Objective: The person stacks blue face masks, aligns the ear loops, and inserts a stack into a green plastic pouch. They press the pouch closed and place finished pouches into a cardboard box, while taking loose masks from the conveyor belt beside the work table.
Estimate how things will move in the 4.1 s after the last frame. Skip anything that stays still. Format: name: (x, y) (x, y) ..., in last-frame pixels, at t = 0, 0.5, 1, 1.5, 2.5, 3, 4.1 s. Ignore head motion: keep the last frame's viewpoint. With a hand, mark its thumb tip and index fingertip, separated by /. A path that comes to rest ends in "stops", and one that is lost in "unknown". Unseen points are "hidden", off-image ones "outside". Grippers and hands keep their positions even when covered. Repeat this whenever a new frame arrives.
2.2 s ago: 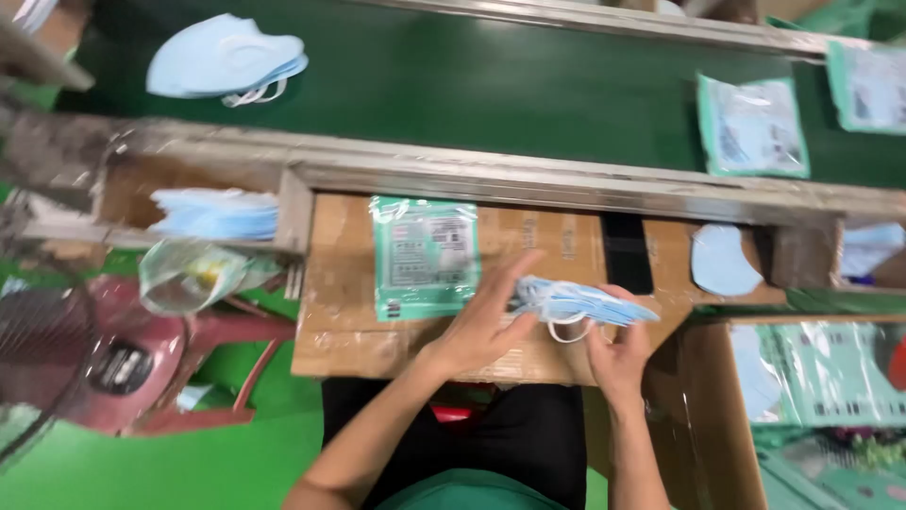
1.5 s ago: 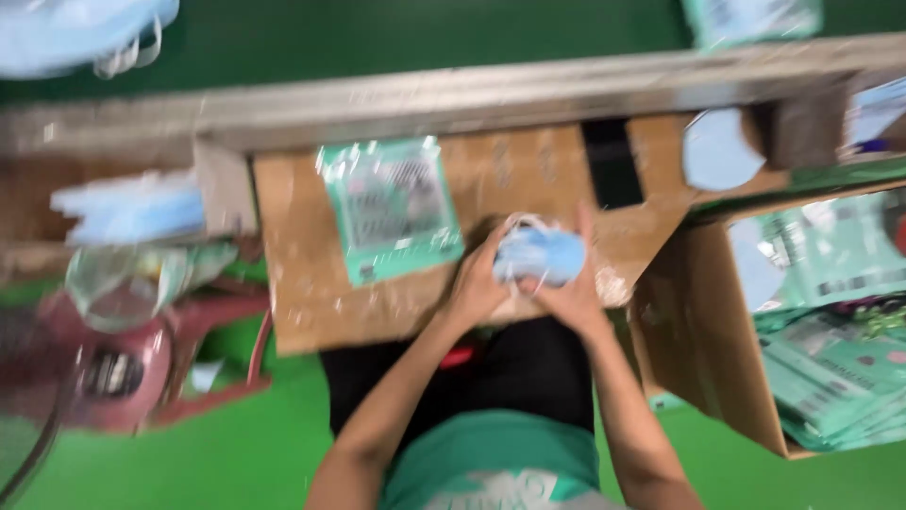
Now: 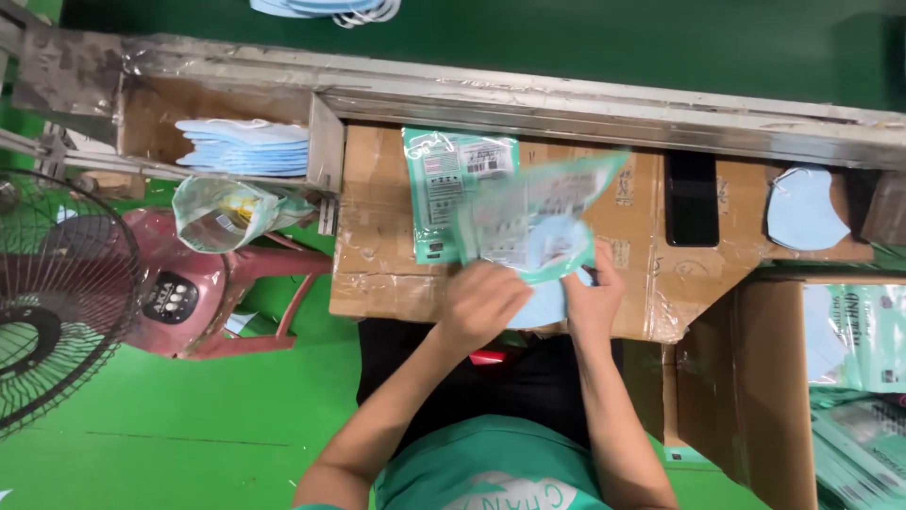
stack of blue face masks: (549, 276) (535, 245) (552, 250) (564, 305) (590, 282) hidden hidden
green plastic pouch: (535, 220) (480, 185) (562, 247) (573, 287) (589, 275) hidden hidden
green plastic pouch: hidden hidden (487, 183) (487, 183) (487, 183) (468, 181) (473, 190)
left hand: (537, 295)/(533, 293) (512, 247)/(501, 232) (572, 307)/(574, 290) (526, 267)/(529, 256) (494, 246)/(505, 236) (422, 214)/(394, 186) (447, 224)/(420, 188)
right hand: (556, 263)/(565, 246) (553, 273)/(543, 261) (590, 274)/(607, 253) (637, 264)/(638, 256) (620, 287)/(629, 267) (546, 211)/(545, 185) (515, 204)/(532, 169)

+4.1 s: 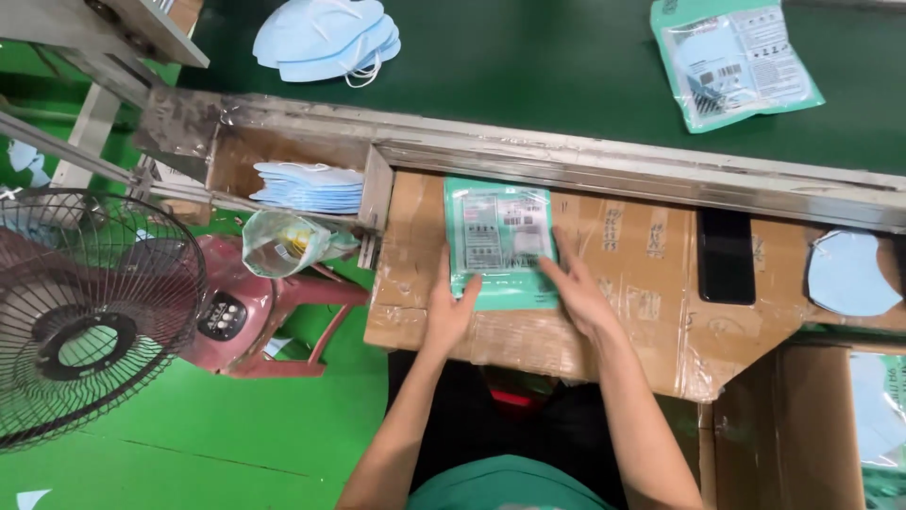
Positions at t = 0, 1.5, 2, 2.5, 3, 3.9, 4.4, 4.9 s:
stack of blue face masks: (326, 40) (432, 50) (643, 304) (634, 335) (610, 312) (602, 314) (592, 315) (624, 332)
left hand: (477, 273)/(453, 240) (447, 65)/(449, 47) (614, 342)/(601, 261) (622, 354)/(621, 283) (608, 333)/(607, 312) (536, 299)/(562, 295) (531, 301)/(555, 306) (596, 335)/(609, 297)
right hand: (540, 256)/(557, 225) (568, 270)/(564, 251) (647, 325)/(687, 294) (608, 346)/(677, 291) (635, 320)/(636, 322) (729, 335)/(704, 311) (705, 334)/(681, 314) (616, 338)/(676, 292)

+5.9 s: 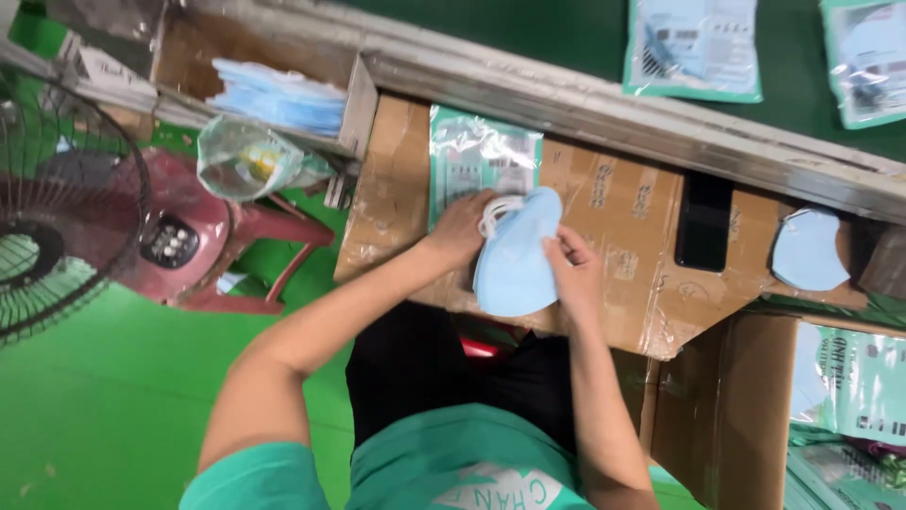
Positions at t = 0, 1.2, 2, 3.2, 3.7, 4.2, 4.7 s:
stack of blue face masks: (518, 255) (557, 223) (579, 258) (567, 274) hidden hidden hidden
green plastic pouch: (484, 164) (506, 171) (609, 258) (586, 273) hidden hidden hidden
stack of blue face masks: hidden outside outside outside outside (703, 303) (645, 276)
left hand: (492, 226)/(501, 213) (530, 232)/(522, 214) (573, 259)/(584, 239) (585, 230)/(577, 212) outside (622, 306)/(666, 277) (595, 305)/(608, 232)
right hand: (546, 243)/(547, 228) (571, 257)/(565, 237) (612, 278)/(617, 264) (585, 285)/(595, 276) (625, 242)/(623, 226) (628, 284)/(641, 250) (600, 296)/(675, 242)

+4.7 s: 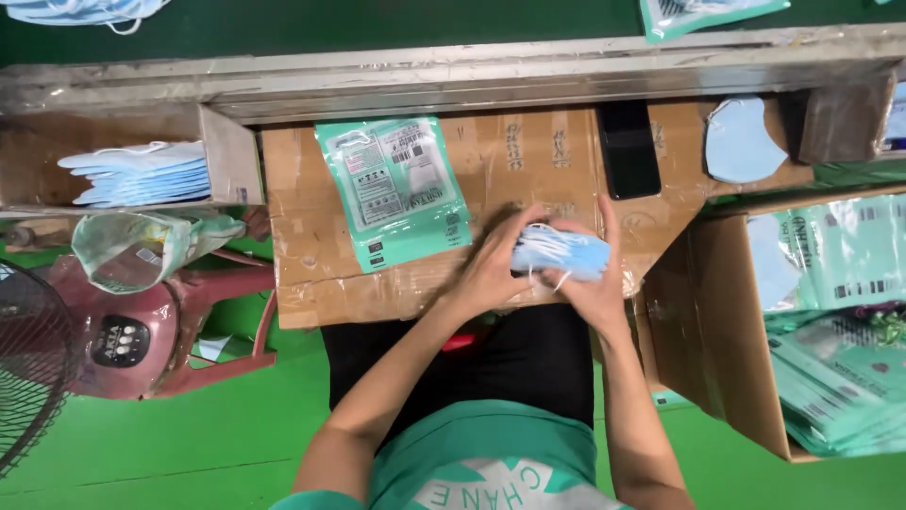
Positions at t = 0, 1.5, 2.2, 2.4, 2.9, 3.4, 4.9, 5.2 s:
stack of blue face masks: (561, 254) (480, 267) (492, 236) (498, 199) (504, 273) (501, 312) hidden hidden
green plastic pouch: (394, 190) (430, 176) (426, 181) (467, 192) (502, 261) (505, 292) hidden hidden
stack of blue face masks: hidden outside outside outside outside outside (572, 263) (532, 252)
left hand: (544, 282)/(533, 207) (452, 243)/(449, 239) (461, 241)/(455, 231) (491, 264)/(491, 247) (496, 263)/(494, 226) (456, 260)/(456, 253) (529, 230)/(560, 198) (527, 276)/(499, 198)
right hand: (542, 274)/(600, 199) (488, 244)/(501, 232) (513, 255)/(505, 235) (516, 254)/(505, 246) (522, 273)/(532, 262) (569, 246)/(570, 244) (560, 233)/(589, 182) (533, 263)/(621, 198)

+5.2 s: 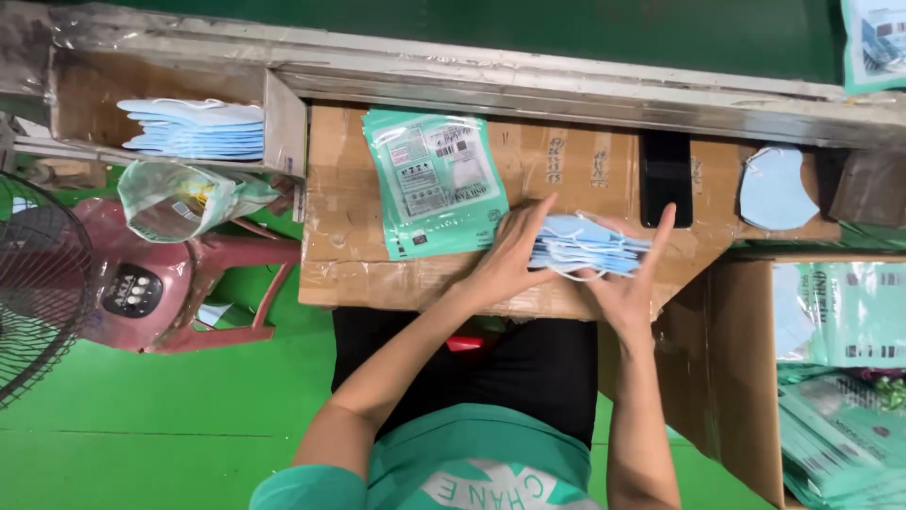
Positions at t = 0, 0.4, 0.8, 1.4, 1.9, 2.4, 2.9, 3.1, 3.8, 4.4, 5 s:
stack of blue face masks: (587, 246) (585, 247) (589, 242) (585, 249) (587, 246) (599, 232) (600, 226) (545, 227) (487, 261) (538, 238) (537, 194)
green plastic pouch: (436, 181) (436, 181) (436, 181) (436, 181) (436, 181) (436, 181) (426, 171) (429, 172) (453, 162) (491, 183) (520, 186)
left hand: (562, 275)/(549, 192) (568, 274)/(557, 195) (574, 278)/(550, 186) (559, 265)/(563, 208) (565, 270)/(553, 196) (569, 255)/(559, 191) (432, 227)/(445, 210) (439, 223)/(448, 207) (469, 220)/(466, 215) (510, 251)/(505, 233) (560, 321)/(566, 308)
right hand: (572, 262)/(675, 210) (563, 273)/(658, 196) (573, 258)/(658, 200) (590, 261)/(627, 212) (568, 269)/(646, 208) (614, 250)/(622, 224) (630, 234)/(646, 213) (585, 217)/(586, 193) (506, 238)/(521, 228) (541, 229)/(578, 205) (558, 254)/(554, 239)

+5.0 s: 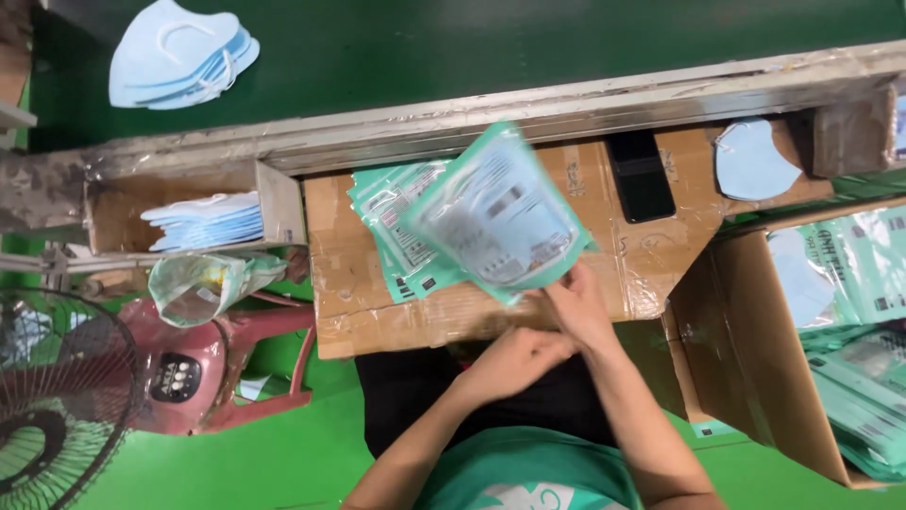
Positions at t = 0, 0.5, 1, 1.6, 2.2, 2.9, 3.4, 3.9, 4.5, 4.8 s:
stack of blue face masks: (503, 220) (543, 272) (545, 317) (525, 304) hidden hidden hidden hidden hidden hidden
green plastic pouch: (495, 214) (555, 272) (563, 309) (528, 300) hidden hidden hidden hidden hidden hidden
stack of blue face masks: (181, 57) (181, 57) (181, 57) (181, 57) outside (545, 265) (556, 253) (485, 261) (493, 272) (487, 263)
green plastic pouch: hidden (424, 215) (424, 215) (424, 215) (424, 215) (424, 215) (424, 215) (415, 211) (467, 230) (463, 207)
left hand: (558, 332)/(563, 319) (515, 283)/(517, 267) (487, 289)/(488, 275) (505, 273)/(500, 264) (361, 11)/outside (547, 293)/(523, 229) (548, 282)/(522, 223) (446, 255)/(450, 237) (492, 290)/(489, 282) (488, 269)/(475, 252)
right hand: (543, 269)/(538, 256) (572, 279)/(584, 260) (590, 267)/(593, 268) (539, 289)/(533, 273) (608, 219)/(610, 194) (562, 279)/(598, 223) (592, 256)/(596, 231) (517, 244)/(514, 228) (516, 252)/(518, 242) (514, 244)/(528, 216)

